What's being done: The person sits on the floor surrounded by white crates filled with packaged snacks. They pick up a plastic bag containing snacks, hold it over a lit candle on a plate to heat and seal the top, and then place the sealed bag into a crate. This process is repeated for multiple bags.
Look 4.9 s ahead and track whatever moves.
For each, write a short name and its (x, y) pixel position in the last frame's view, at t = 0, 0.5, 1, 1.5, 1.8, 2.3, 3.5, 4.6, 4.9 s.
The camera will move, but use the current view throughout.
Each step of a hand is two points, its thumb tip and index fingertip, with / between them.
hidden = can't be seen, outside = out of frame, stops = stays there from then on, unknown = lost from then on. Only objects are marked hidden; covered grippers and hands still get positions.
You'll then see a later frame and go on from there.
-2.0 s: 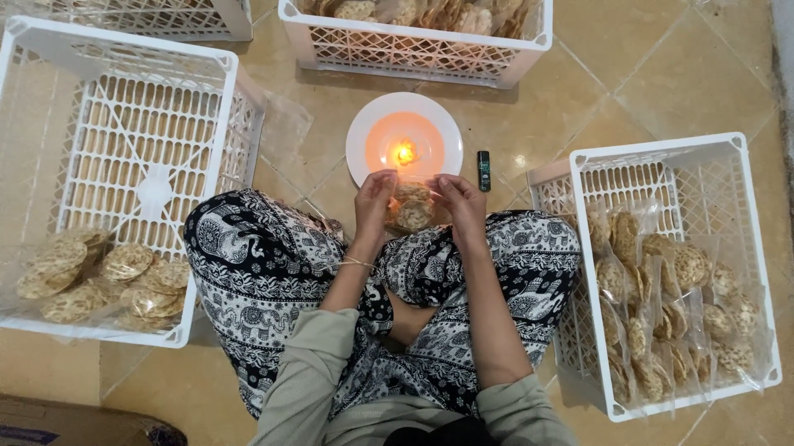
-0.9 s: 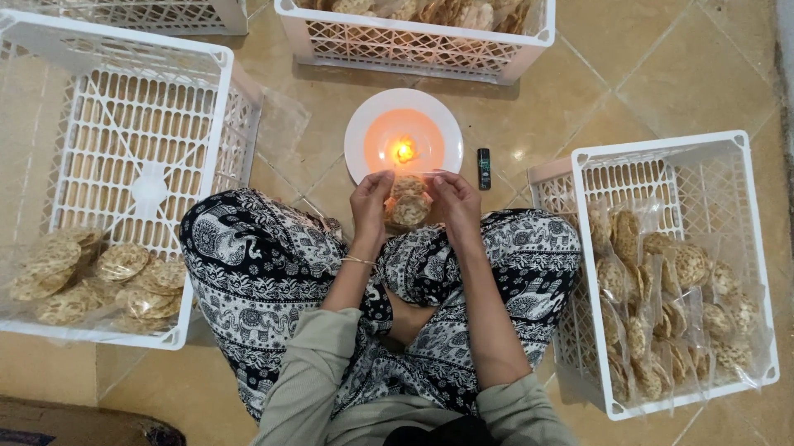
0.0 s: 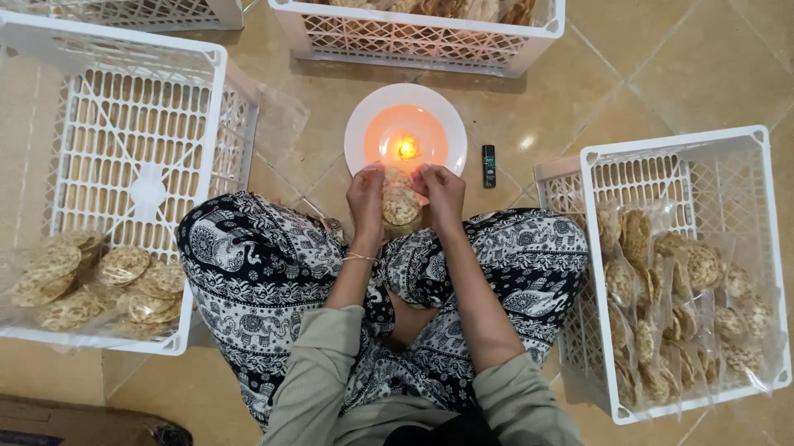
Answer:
left hand: (386, 170)/(383, 171) (368, 166)/(370, 169) (357, 157)/(365, 161) (358, 155)/(362, 159) (360, 154)/(360, 158) (359, 152)/(360, 155) (367, 150)/(367, 153) (376, 148)/(377, 151) (379, 148)/(380, 150)
right hand: (426, 166)/(421, 168) (413, 161)/(409, 166) (406, 158)/(401, 164) (401, 157)/(400, 162) (402, 158)/(398, 165) (403, 161)/(400, 169) (411, 158)/(407, 163) (422, 155)/(417, 164) (425, 155)/(421, 165)

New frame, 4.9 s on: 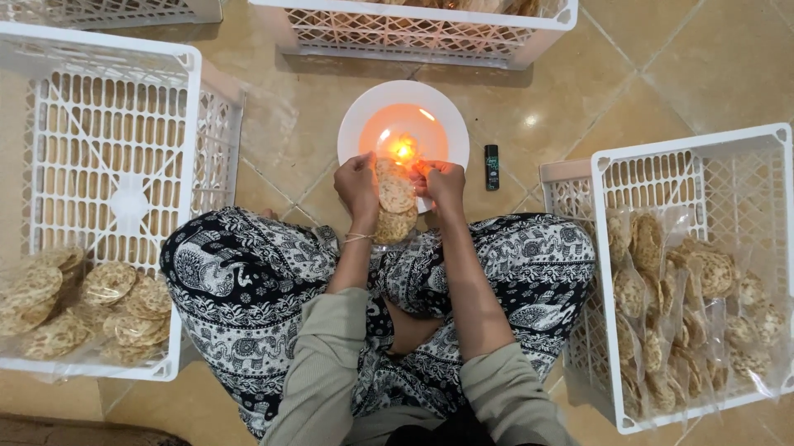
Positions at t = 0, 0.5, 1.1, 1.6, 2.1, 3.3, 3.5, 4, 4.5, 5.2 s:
clear plastic bag of round crackers: (396, 202) (398, 205) (399, 208) (394, 229) (390, 235) (400, 240) (400, 239) (396, 237) (392, 224) (393, 214)
left hand: (370, 154)/(372, 155) (375, 157)/(377, 158) (383, 171)/(389, 171) (373, 190)/(378, 184) (371, 198)/(378, 194) (389, 204)/(395, 201) (392, 205)/(395, 201) (384, 198)/(389, 194) (372, 181)/(376, 184) (375, 169)/(379, 172)
right hand: (421, 159)/(416, 169) (424, 162)/(420, 170) (438, 182)/(432, 182) (433, 204)/(432, 191) (428, 207)/(430, 185) (419, 212)/(419, 199) (413, 214)/(419, 198) (438, 195)/(435, 172) (438, 192)/(451, 198) (399, 201)/(418, 175)

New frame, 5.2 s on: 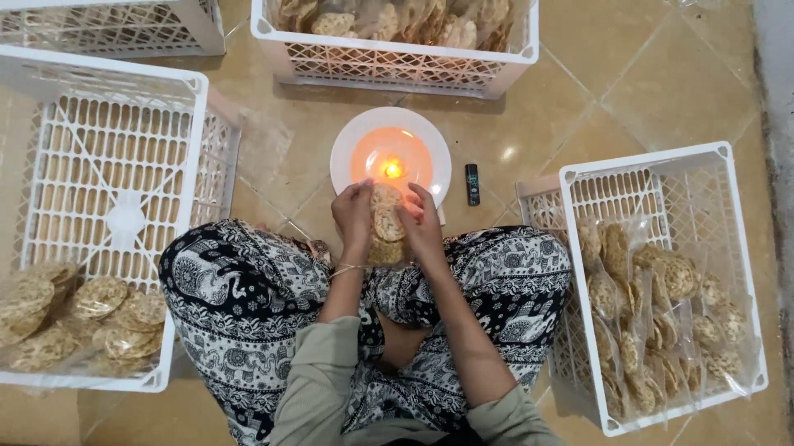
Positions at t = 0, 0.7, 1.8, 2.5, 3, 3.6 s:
left hand: (368, 182)/(372, 185) (372, 177)/(368, 179) (366, 172)/(356, 176) (375, 172)/(364, 176) (380, 172)/(370, 176) (384, 173)/(377, 177)
right hand: (391, 208)/(408, 186) (384, 202)/(402, 180) (385, 199)/(398, 181) (387, 197)/(402, 180) (390, 196)/(405, 178) (406, 198)/(418, 180)

